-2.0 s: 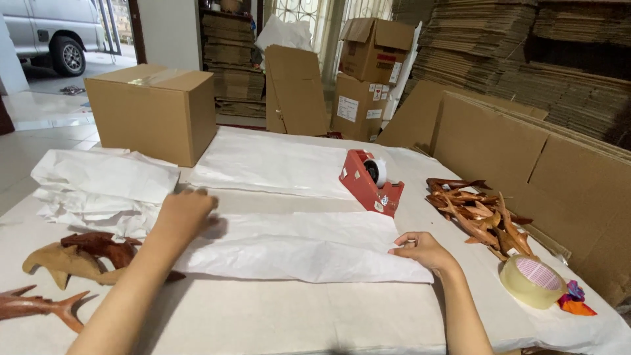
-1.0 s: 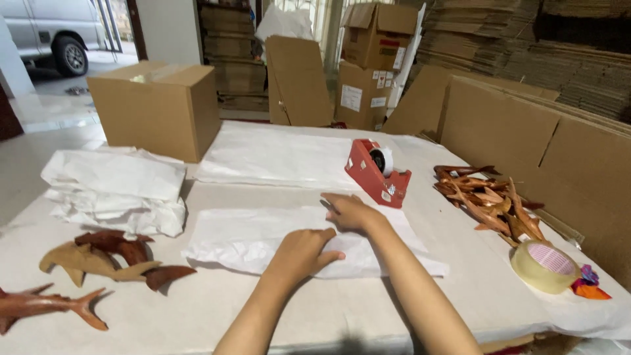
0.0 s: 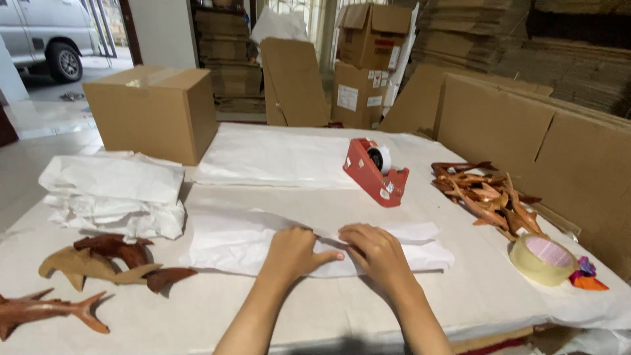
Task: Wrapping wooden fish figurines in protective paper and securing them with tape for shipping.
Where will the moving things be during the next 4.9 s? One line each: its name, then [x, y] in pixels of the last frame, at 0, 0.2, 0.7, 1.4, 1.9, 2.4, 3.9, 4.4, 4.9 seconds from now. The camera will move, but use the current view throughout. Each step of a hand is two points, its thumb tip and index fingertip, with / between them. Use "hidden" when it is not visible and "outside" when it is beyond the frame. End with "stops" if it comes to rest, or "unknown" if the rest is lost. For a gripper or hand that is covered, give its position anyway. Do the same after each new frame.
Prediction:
white wrapping paper parcel: [317, 247] [317, 247] [311, 251] [314, 253] [310, 256] [309, 255] [304, 257] [304, 258] [307, 243]
left hand: [342, 255]/[312, 244] [319, 243]/[292, 235] [269, 236]/[279, 230] [225, 273]/[217, 238] [196, 277]/[193, 269] [187, 263]/[178, 244] [175, 264]/[171, 251] [329, 255]/[336, 241] [323, 246]/[326, 243]
right hand: [346, 246]/[339, 237] [349, 247]/[344, 240] [353, 247]/[349, 246] [361, 251]/[349, 247] [361, 252]/[349, 249] [361, 254]/[350, 250] [359, 252]/[350, 253] [354, 254]/[349, 253] [362, 253]/[358, 252]

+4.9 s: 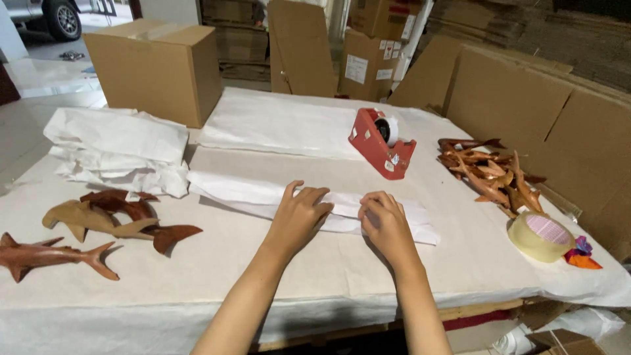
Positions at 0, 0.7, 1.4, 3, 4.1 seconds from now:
white wrapping paper parcel: [311, 207] [312, 206] [308, 205] [325, 224] [327, 225]
left hand: [326, 211]/[329, 209] [332, 209]/[333, 206] [332, 213]/[338, 212] [325, 196]/[332, 194] [333, 201]/[334, 191]
right hand: [364, 220]/[360, 219] [426, 224]/[433, 229] [412, 219]/[412, 218] [353, 282]/[333, 249] [319, 336]/[333, 309]

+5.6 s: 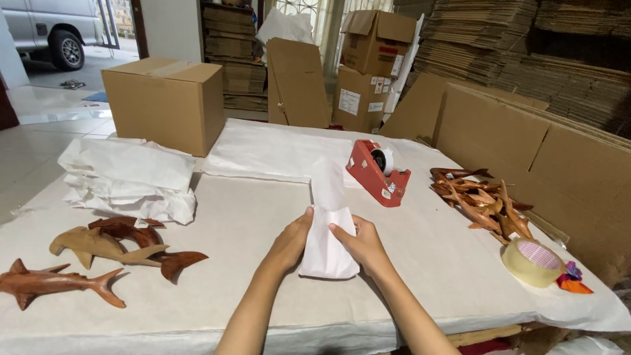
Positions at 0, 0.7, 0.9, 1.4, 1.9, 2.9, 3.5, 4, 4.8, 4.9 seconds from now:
white wrapping paper parcel: [328, 225] [325, 223] [326, 223] [323, 227] [327, 222] [337, 228] [339, 238] stops
left hand: [315, 207]/[325, 233] [312, 222]/[311, 221] [306, 221]/[309, 220] [304, 217]/[311, 221] [329, 237]/[331, 233] [336, 245]/[330, 245] [337, 249]/[333, 250] [339, 250]/[337, 249] stops
right hand: [330, 224]/[332, 223] [337, 226]/[332, 231] [338, 227]/[332, 233] [334, 231]/[330, 237] [334, 228]/[329, 234] [350, 188]/[336, 193] [341, 207]/[343, 204] [331, 208]/[340, 202] [347, 200]/[350, 200] [350, 200]/[352, 198]

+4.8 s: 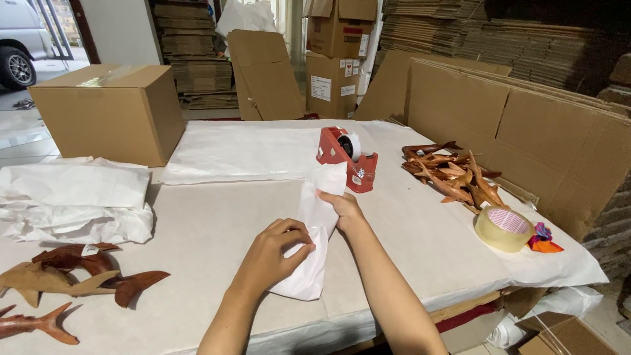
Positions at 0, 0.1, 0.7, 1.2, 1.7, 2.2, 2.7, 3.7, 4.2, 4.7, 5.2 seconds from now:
white wrapping paper parcel: [314, 231] [314, 231] [321, 236] [324, 239] [321, 236] [323, 237] [322, 238] [311, 242] [312, 240] stops
left hand: [311, 246]/[311, 246] [312, 246]/[311, 246] [318, 254]/[317, 254] [320, 258]/[319, 259] [316, 259]/[313, 262] [316, 260]/[313, 264] [317, 261]/[315, 264] [315, 255]/[310, 257] [314, 257]/[315, 257] [313, 255]/[320, 229] [310, 250]/[322, 236]
right hand: [318, 191]/[322, 190] [321, 190]/[324, 187] [338, 187]/[344, 180] [326, 167]/[321, 155] [325, 152]/[329, 158] [314, 157]/[329, 159] [310, 155]/[324, 159] [307, 199]/[306, 207] [304, 202]/[305, 201] [302, 201]/[304, 193] [307, 191]/[308, 183]

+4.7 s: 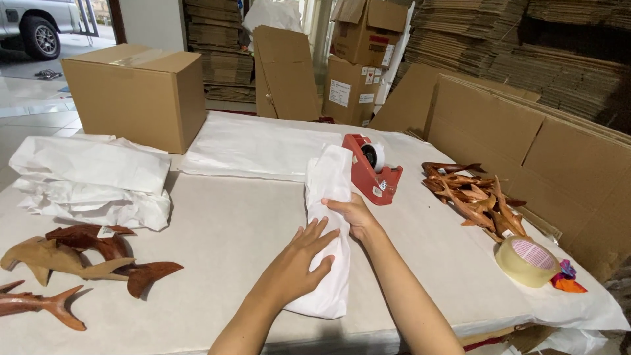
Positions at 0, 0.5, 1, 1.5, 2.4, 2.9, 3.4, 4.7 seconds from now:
white wrapping paper parcel: [326, 235] [328, 237] [326, 255] [324, 261] [325, 261] [315, 259] [313, 261] [311, 270]
left hand: [331, 257]/[340, 231] [329, 251]/[341, 239] [327, 250]/[340, 239] [330, 249]/[337, 251] [333, 251]/[334, 241] [330, 250]/[298, 215] [325, 246]/[314, 231] [318, 240]/[283, 206]
right hand: [322, 201]/[323, 193] [329, 192]/[329, 184] [324, 213]/[317, 192] [346, 235]/[315, 216] [323, 250]/[315, 225] [329, 250]/[318, 232] [332, 251]/[319, 240] [326, 253]/[315, 235]

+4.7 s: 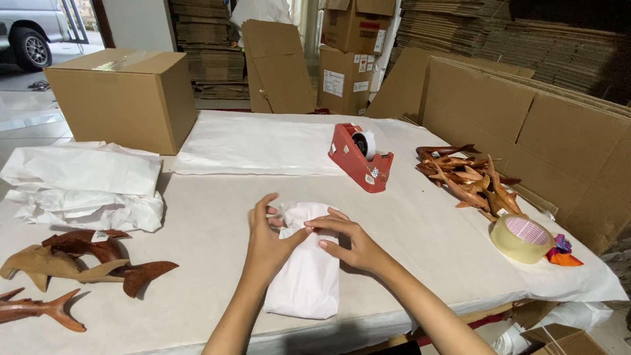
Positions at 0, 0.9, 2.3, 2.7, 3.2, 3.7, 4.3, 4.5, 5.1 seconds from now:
white wrapping paper parcel: [305, 261] [306, 272] [308, 264] [308, 263] [309, 267] [311, 269] [310, 271] stops
left hand: [309, 231]/[274, 200] [290, 220]/[291, 215] [306, 245]/[301, 230] [308, 249]/[302, 232] [306, 255]/[298, 239] stops
right hand: [318, 243]/[306, 226] [320, 255]/[307, 246] [322, 247]/[305, 245] [318, 245]/[312, 232] [387, 143]/[390, 158] [382, 159]/[386, 161] [389, 159]/[390, 164] [392, 162]/[389, 172] [402, 151]/[385, 172]

